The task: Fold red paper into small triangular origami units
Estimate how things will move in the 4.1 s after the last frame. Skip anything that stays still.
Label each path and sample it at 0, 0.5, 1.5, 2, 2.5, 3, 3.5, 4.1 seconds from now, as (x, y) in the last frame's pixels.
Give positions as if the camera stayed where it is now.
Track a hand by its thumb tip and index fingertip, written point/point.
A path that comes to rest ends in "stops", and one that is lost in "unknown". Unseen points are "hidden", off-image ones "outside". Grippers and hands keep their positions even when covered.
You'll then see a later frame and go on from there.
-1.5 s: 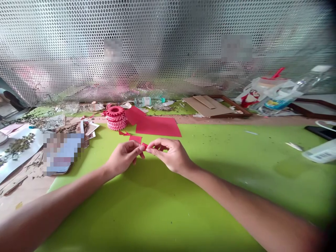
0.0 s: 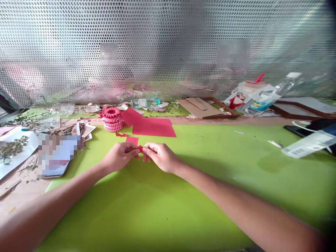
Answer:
right hand: (142, 148)/(142, 157) (142, 151)/(143, 156) (141, 150)/(142, 152) (144, 148)/(143, 146) (141, 147)/(146, 160) (144, 146)/(147, 158) (144, 150)/(145, 155) (143, 151)/(142, 155)

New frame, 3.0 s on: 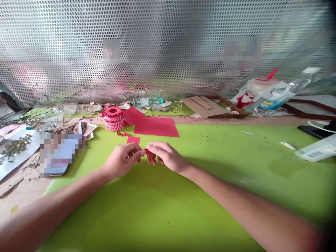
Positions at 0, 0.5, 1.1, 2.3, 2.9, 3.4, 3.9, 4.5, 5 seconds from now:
small folded red paper triangle: (147, 151) (144, 153) (144, 150) (143, 150) (143, 149) (148, 153) (145, 152) (122, 137) (124, 136)
small red paper rectangle: (133, 141) (133, 141) (133, 141) (133, 141) (133, 141) (133, 141) (133, 141) (133, 141) (137, 148)
left hand: (146, 151)/(139, 160) (142, 147)/(141, 157) (141, 153)/(141, 159) (140, 153)/(138, 159) (141, 147)/(141, 159) (144, 154)/(143, 163) (143, 154)/(139, 164) (123, 135)/(118, 143) (139, 153)/(133, 149)
right hand: (145, 146)/(149, 158) (146, 151)/(147, 156) (145, 151)/(143, 155) (146, 155)/(145, 158) (145, 147)/(147, 155) (147, 148)/(150, 156) (144, 150)/(148, 158) (143, 151)/(138, 145) (146, 154)/(137, 148)

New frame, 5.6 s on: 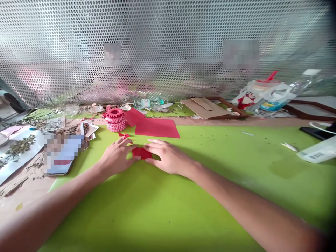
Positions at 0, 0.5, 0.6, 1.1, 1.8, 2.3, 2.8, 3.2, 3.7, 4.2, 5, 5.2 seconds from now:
small red paper rectangle: (141, 153) (147, 148) (147, 149) (142, 145) (144, 147) (143, 149) (145, 149) (147, 146) (145, 149) (141, 143) (146, 154) (144, 161)
left hand: (139, 155)/(138, 146) (142, 157)/(142, 141) (143, 158)/(146, 141) (143, 147)/(141, 145) (142, 147)/(140, 147) (143, 147)/(141, 149) (145, 151)/(142, 147) (141, 148)/(137, 136) (145, 152)/(144, 157) (143, 145)/(140, 152) (138, 143)/(140, 146) (144, 152)/(145, 150)
right hand: (145, 160)/(143, 148) (148, 148)/(149, 153) (149, 146)/(151, 154) (150, 144)/(146, 146) (148, 148)/(146, 146) (143, 151)/(142, 154) (143, 154)/(144, 158) (146, 150)/(147, 156) (145, 153)/(147, 159) (147, 153)/(143, 145) (149, 158)/(146, 158) (149, 163)/(146, 164)

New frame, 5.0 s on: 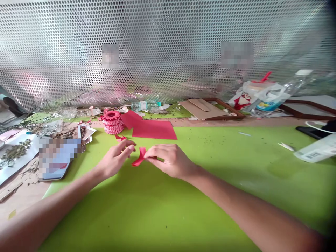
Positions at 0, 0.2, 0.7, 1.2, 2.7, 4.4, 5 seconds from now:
small red paper rectangle: (140, 157) (139, 164) (139, 166) (139, 163) (144, 157) (139, 156) (139, 156)
left hand: (134, 145)/(137, 149) (141, 154)/(142, 152) (140, 155)/(139, 160) (139, 155)/(138, 159) (142, 157)/(140, 156) unknown
right hand: (145, 160)/(142, 161) (145, 165)/(142, 167) (143, 170)/(141, 169) (142, 167)/(142, 166) (146, 155)/(148, 157) (144, 158)/(144, 158) (142, 160)/(143, 159)

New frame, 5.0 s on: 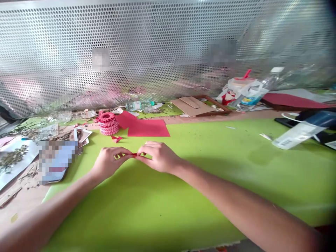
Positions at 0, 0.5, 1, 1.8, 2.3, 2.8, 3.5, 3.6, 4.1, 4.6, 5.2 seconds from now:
right hand: (136, 159)/(137, 158) (137, 155)/(138, 155) (138, 155)/(137, 156) (136, 153)/(137, 153) (138, 152)/(138, 154) (138, 153)/(138, 156) (137, 151)/(138, 155) (137, 151)/(138, 154) (138, 152)/(138, 155) (138, 152)/(134, 150) (137, 154)/(135, 153)

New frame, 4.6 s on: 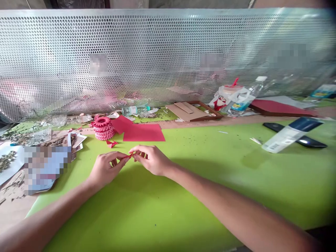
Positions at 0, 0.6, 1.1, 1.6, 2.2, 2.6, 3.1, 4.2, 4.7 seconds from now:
small red paper rectangle: (131, 155) (130, 157) (131, 165) (135, 164) (133, 164) (134, 162) (133, 162) (133, 163) (135, 160)
left hand: (128, 159)/(128, 159) (128, 158)/(124, 160) (127, 168)/(132, 164) (128, 173)/(133, 169) (128, 172)/(134, 169) (129, 173)/(136, 166) (132, 176)/(137, 166) (132, 176)/(137, 166) (132, 170)/(137, 167)
right hand: (133, 156)/(129, 154) (133, 158)/(130, 157) (139, 162)/(137, 165) (140, 164)/(138, 164) (136, 159)/(140, 160) (135, 158)/(139, 158) (136, 159)/(135, 147) (136, 159)/(139, 157) (136, 163)/(137, 157)

